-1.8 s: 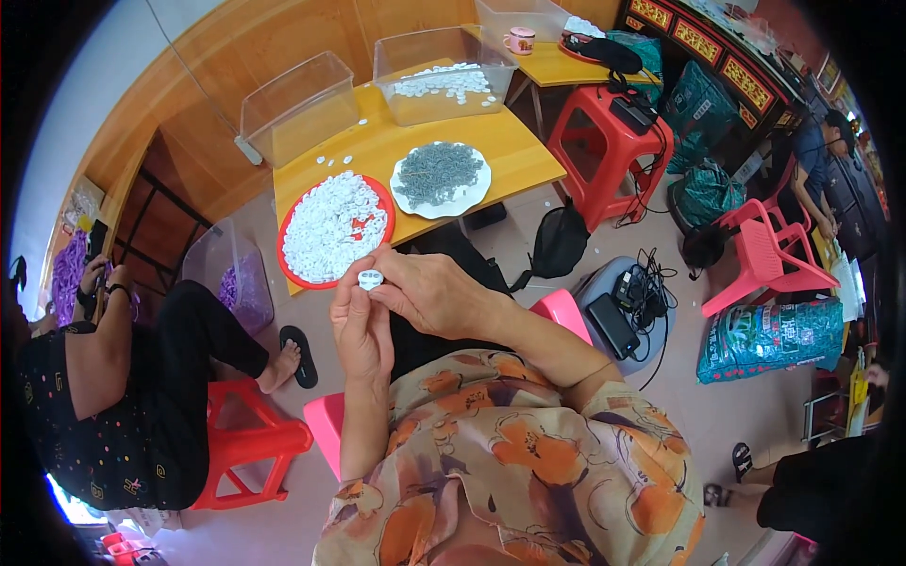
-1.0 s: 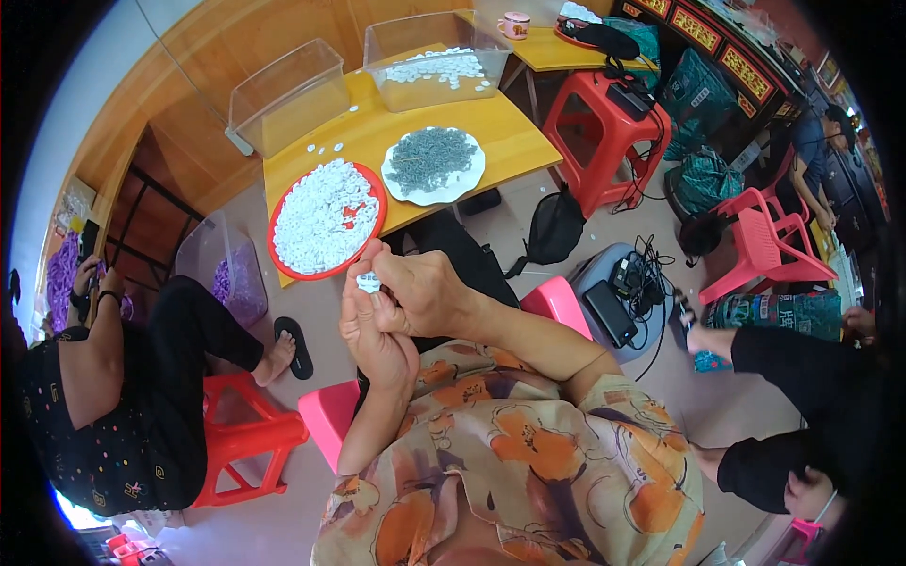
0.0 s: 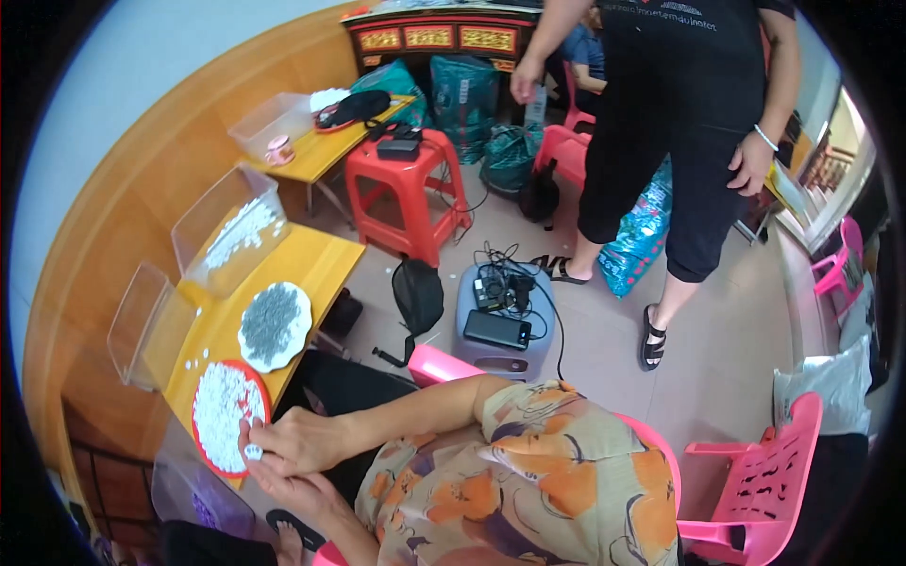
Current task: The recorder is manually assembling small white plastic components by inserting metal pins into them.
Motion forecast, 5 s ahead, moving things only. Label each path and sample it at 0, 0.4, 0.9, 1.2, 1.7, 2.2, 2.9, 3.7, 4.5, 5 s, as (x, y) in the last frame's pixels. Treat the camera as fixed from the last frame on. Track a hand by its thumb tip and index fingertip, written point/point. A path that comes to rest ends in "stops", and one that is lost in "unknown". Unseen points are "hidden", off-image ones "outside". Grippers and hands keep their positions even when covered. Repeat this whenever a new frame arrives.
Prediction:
left hand: (260, 455)/(248, 425) (255, 462)/(249, 428) (255, 462)/(250, 432) (233, 476)/(227, 454) (221, 484)/(215, 467) (214, 499)/(208, 483) (217, 490)/(211, 473) unknown
right hand: (274, 461)/(268, 443) (277, 460)/(269, 439) (273, 457)/(270, 444) (289, 433)/(305, 420) (267, 353)/(273, 347) (257, 388)/(255, 379) (250, 392)/(248, 383) (255, 385)/(253, 378) (266, 421)/(276, 426) (299, 310)/(298, 309)

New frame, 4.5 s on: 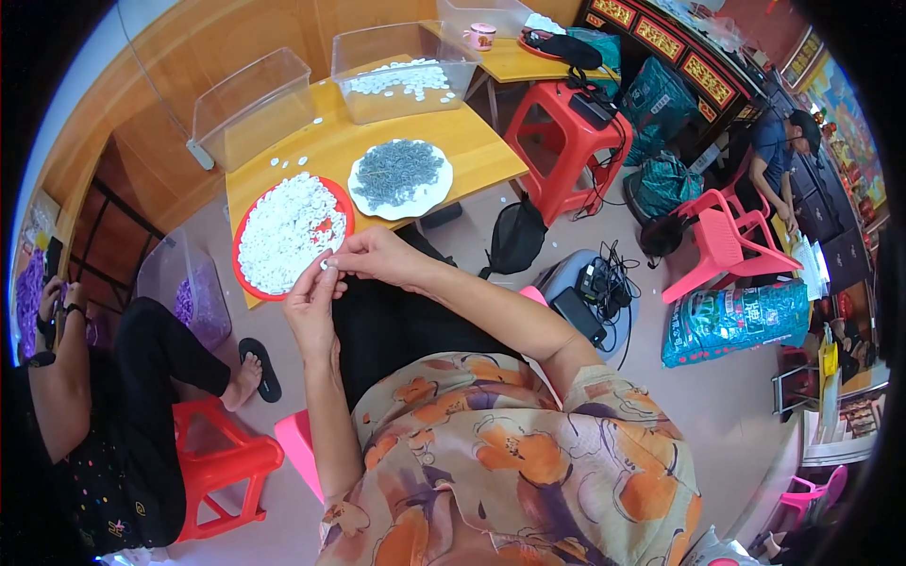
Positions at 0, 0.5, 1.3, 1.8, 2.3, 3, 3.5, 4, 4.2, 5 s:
small white plastic insert: (326, 263) (323, 262) (316, 259) (322, 260) (322, 274) (324, 276) (330, 277) (331, 273) (331, 274) (349, 273)
small metal pin: hidden hidden hidden hidden (328, 264) (331, 273) (336, 277) (336, 275) (336, 262) (354, 274)
left hand: (334, 268)/(331, 252) (324, 267)/(329, 255) (318, 266)/(322, 254) (324, 268)/(327, 257) (321, 278)/(325, 272) (319, 280)/(326, 275) (323, 279)/(329, 276) (328, 277)/(332, 276) (327, 276)/(334, 274) (351, 276)/(354, 277)
right hand: (336, 262)/(341, 273) (424, 179)/(423, 177) (419, 185)/(417, 182) (411, 190)/(417, 184) (350, 263)/(342, 250) (347, 270)/(339, 248) (348, 267)/(339, 246) (351, 269)/(349, 242) (356, 258)/(346, 236) (367, 270)/(369, 266)

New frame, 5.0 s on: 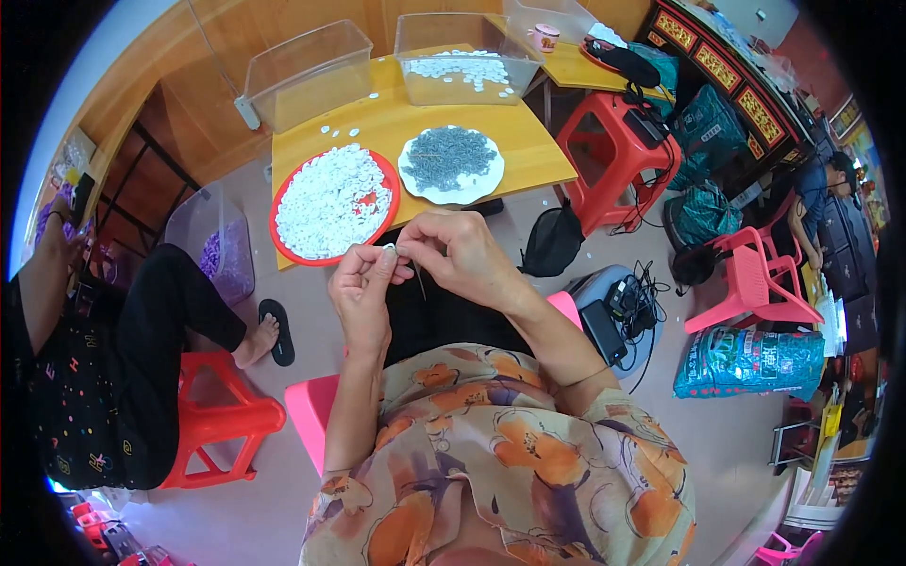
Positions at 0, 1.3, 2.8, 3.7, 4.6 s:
small white plastic insert: (391, 248) (313, 240) (379, 251) stops
round white plastic component: hidden (359, 192) (394, 227) (395, 237) (388, 241)
left hand: (392, 251)/(395, 252) (308, 243)/(313, 240) (376, 255)/(378, 248) stops
right hand: (410, 247)/(413, 243) (366, 197)/(362, 194) (404, 225)/(394, 211) (408, 238)/(392, 217) (403, 242)/(395, 224)

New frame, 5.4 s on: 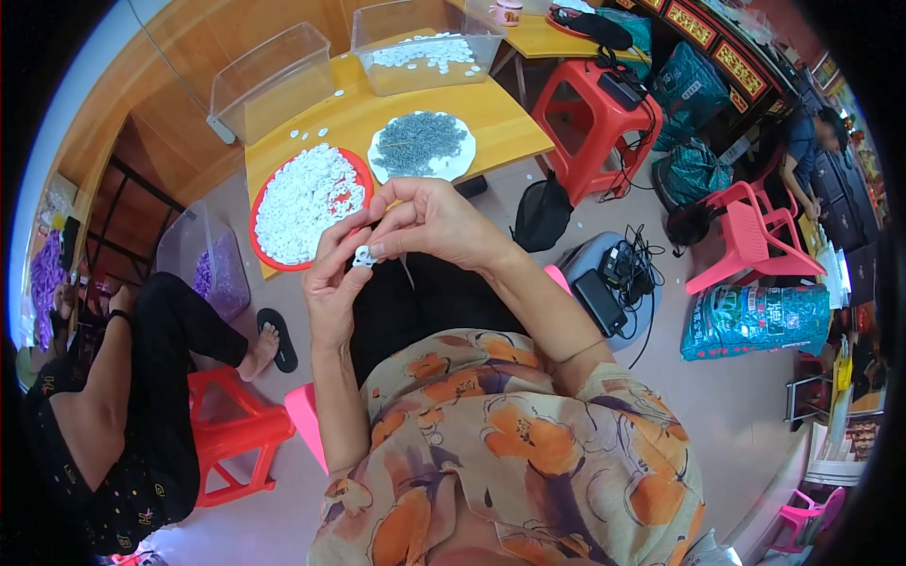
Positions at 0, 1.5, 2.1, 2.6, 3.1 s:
round white plastic component: (365, 255) (347, 249) (348, 254) (337, 248) (365, 279)
left hand: (380, 268)/(372, 229) (343, 256)/(348, 230) (333, 258)/(351, 232) (321, 254)/(338, 227) (291, 252)/(303, 231)
right hand: (382, 246)/(380, 223) (364, 268)/(371, 246) (359, 266)/(368, 247) (353, 258)/(360, 245) (375, 277)/(391, 273)

